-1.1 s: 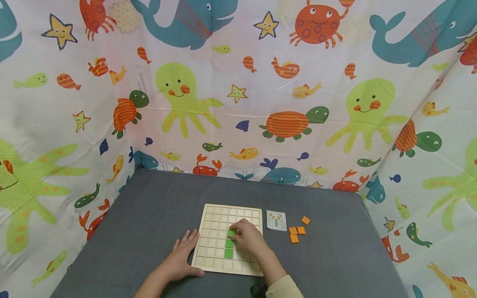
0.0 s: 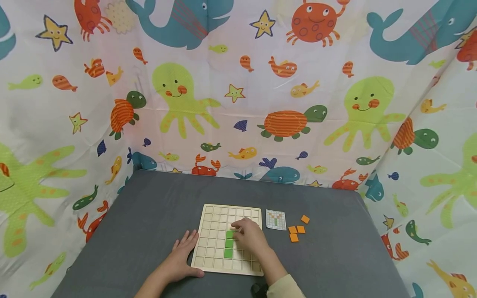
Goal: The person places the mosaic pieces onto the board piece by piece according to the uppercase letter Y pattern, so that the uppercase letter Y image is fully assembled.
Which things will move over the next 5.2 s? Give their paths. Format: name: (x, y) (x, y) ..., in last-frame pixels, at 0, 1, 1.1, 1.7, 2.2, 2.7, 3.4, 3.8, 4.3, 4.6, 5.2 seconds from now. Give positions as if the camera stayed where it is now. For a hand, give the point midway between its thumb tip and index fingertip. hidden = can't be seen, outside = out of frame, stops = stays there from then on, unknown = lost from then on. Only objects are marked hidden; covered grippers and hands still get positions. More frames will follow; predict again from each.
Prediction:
right hand: (235, 228) (256, 221) (258, 220) (270, 219) (280, 219) (291, 217) (305, 216) (309, 217) stops

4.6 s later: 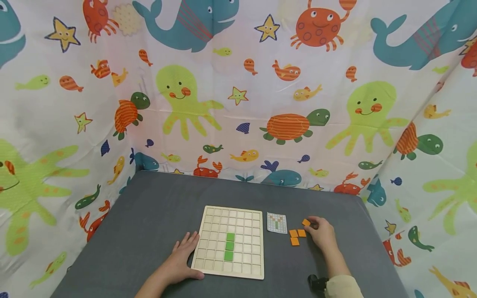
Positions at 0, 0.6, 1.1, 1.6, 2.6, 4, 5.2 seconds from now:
orange square mosaic tile: (306, 223) (307, 222) (308, 222) (304, 218) (285, 216) (257, 216) (238, 213)
right hand: (307, 222) (309, 223) (309, 221) (305, 218) (286, 216) (258, 216) (239, 212)

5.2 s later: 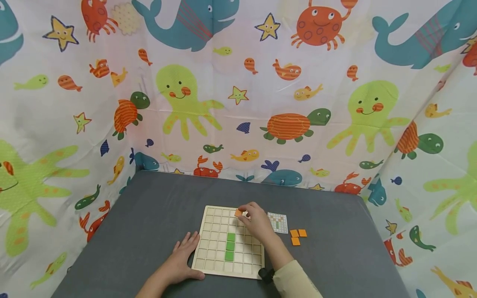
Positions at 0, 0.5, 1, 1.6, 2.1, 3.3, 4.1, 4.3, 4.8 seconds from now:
orange square mosaic tile: (238, 213) (227, 213) (222, 215) (217, 219) stops
right hand: (239, 212) (229, 213) (223, 214) (219, 218) (218, 219) (234, 213) (249, 212) (252, 214) (261, 219)

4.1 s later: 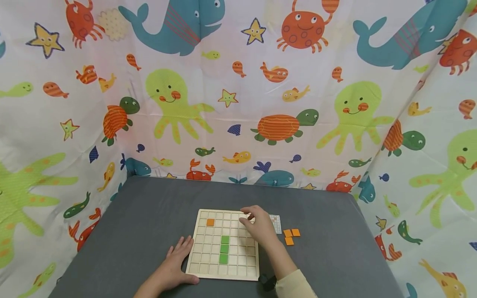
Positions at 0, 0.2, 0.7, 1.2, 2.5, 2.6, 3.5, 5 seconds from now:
orange square mosaic tile: (296, 233) (296, 233) (296, 233) (296, 233) (296, 233) (296, 233) (296, 232) (282, 222)
right hand: (242, 214) (245, 215) (253, 220) (264, 221) (297, 226) (299, 227) (297, 231) (282, 221)

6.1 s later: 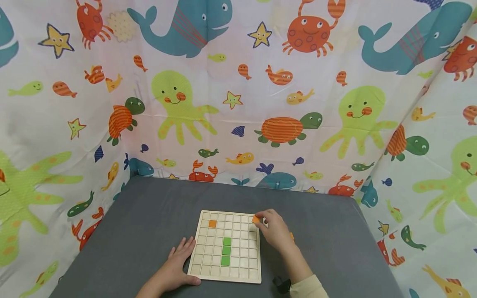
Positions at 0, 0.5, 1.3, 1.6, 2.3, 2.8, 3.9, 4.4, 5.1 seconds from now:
orange square mosaic tile: (256, 219) (245, 222) (237, 223) (231, 225) (223, 229) (219, 232) stops
right hand: (257, 220) (246, 222) (238, 223) (232, 225) (224, 228) (222, 231) (225, 223) (237, 219) (252, 220)

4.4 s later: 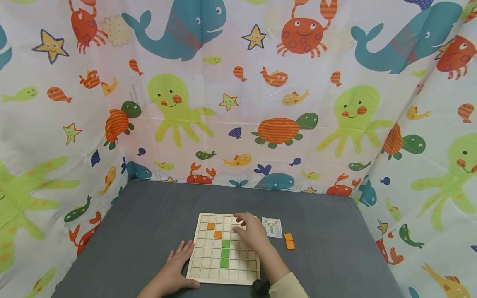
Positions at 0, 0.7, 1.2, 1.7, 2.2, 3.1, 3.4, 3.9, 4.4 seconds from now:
right hand: (235, 221) (250, 221) (263, 221) (278, 225) (291, 228) (292, 236) stops

